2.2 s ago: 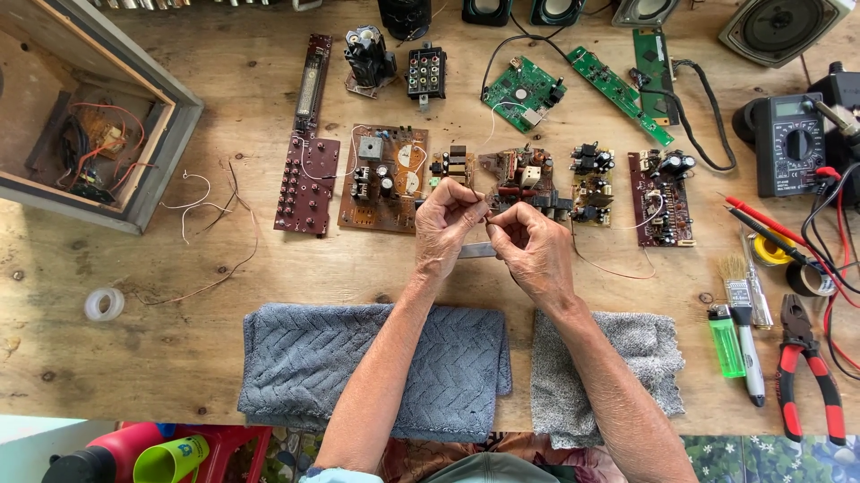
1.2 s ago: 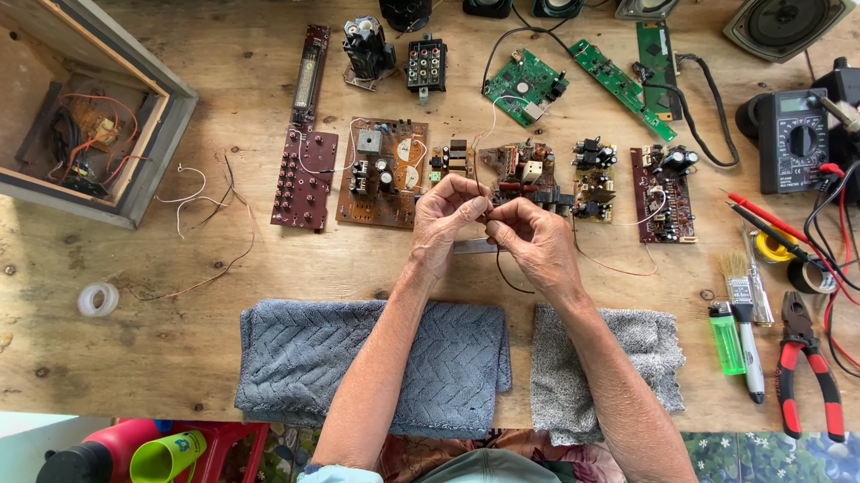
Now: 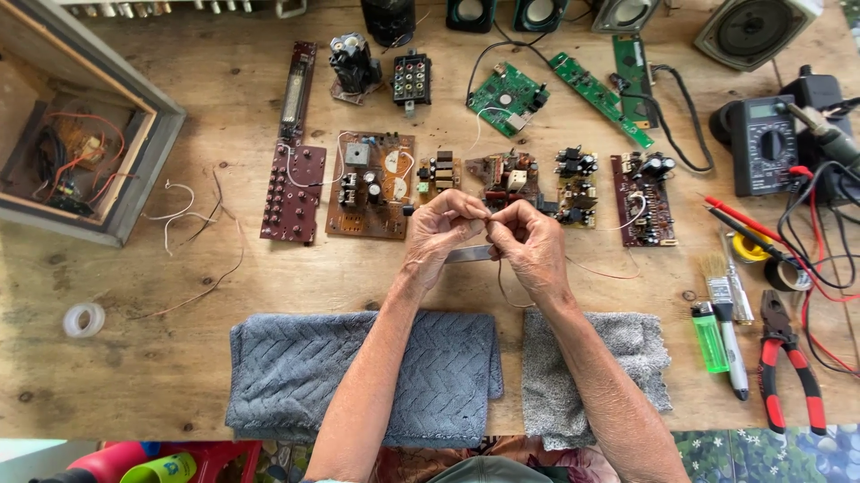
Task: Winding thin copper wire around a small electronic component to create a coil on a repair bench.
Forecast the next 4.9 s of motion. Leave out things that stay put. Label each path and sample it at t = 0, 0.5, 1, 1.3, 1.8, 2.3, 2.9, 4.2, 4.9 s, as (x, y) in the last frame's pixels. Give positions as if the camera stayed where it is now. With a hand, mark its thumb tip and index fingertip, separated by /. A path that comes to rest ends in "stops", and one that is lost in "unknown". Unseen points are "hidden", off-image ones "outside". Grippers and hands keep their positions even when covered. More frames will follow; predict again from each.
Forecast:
thin dark brown wire: (489, 219) (476, 224) (470, 227) stops
left hand: (489, 220)/(480, 212) (471, 206)/(464, 201) (460, 199)/(456, 194) (456, 199)/(455, 193) (452, 194)/(453, 190) (453, 195)/(455, 192) stops
right hand: (487, 224)/(490, 222) (474, 230)/(477, 224) (469, 234)/(470, 232) (469, 235)/(469, 235) (467, 238)/(467, 238) (464, 244)/(465, 238) (464, 245)/(466, 237) (474, 242)/(469, 233) (475, 242)/(472, 235)

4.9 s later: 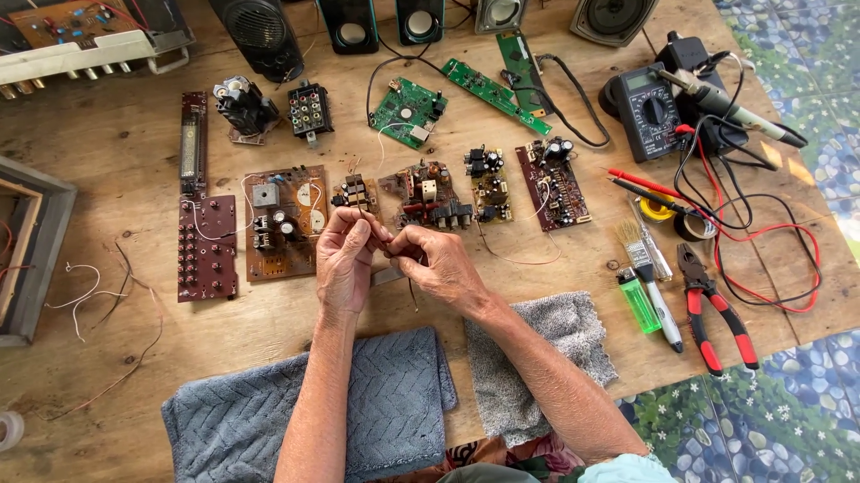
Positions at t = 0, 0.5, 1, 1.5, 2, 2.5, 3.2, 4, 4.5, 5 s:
thin dark brown wire: (386, 248) (384, 246) (385, 245) (384, 242) (386, 245) (386, 246) (383, 248) (396, 259) (370, 267) (355, 259)
left hand: (364, 220)/(368, 217) (362, 219)/(366, 216) (361, 219)/(364, 216) (367, 221)/(371, 214) (368, 221)/(373, 216) (369, 221)/(374, 218) (366, 222)/(371, 217) (365, 234)/(379, 236) (383, 252)/(384, 224) (353, 233)/(361, 209)
right hand: (394, 260)/(389, 254) (392, 259)/(387, 253) (396, 256)/(387, 250) (391, 256)/(387, 250) (389, 257)/(388, 249) (390, 258)/(390, 251) (383, 264)/(390, 261) (398, 257)/(397, 252) (408, 230)/(405, 236) (394, 280)/(389, 270)

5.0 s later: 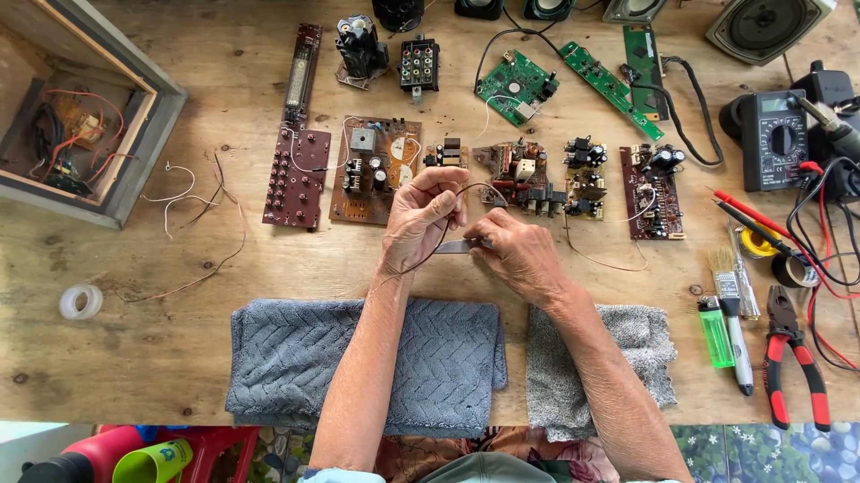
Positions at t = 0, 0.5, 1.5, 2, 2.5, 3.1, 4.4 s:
thin dark brown wire: (447, 219) (436, 209) (463, 228) (475, 233) (476, 246) stops
flat silver metal blade: (464, 246) (468, 264) (498, 195) (501, 192) (495, 200) (487, 203) (484, 199)
left hand: (455, 193)/(464, 172) (436, 181)/(444, 163) (473, 196)/(475, 173) (478, 196)/(480, 184) (478, 193)/(477, 189) (480, 194)/(476, 193) (483, 195)/(479, 198)
right hand: (473, 250)/(472, 239) (477, 262)/(477, 259) (501, 212)/(517, 161) (501, 210)/(506, 176) (492, 217)/(495, 185) stops

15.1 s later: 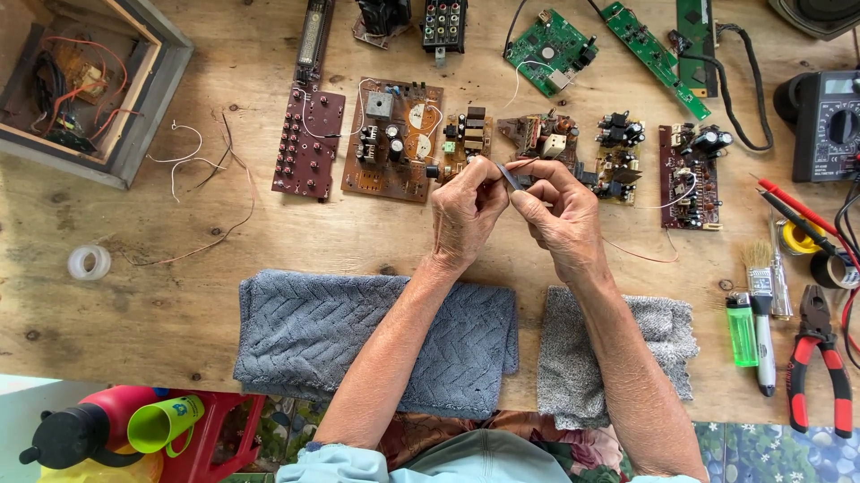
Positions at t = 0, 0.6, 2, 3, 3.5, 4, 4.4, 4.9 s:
left hand: (499, 181)/(500, 187) (505, 170)/(504, 172) stops

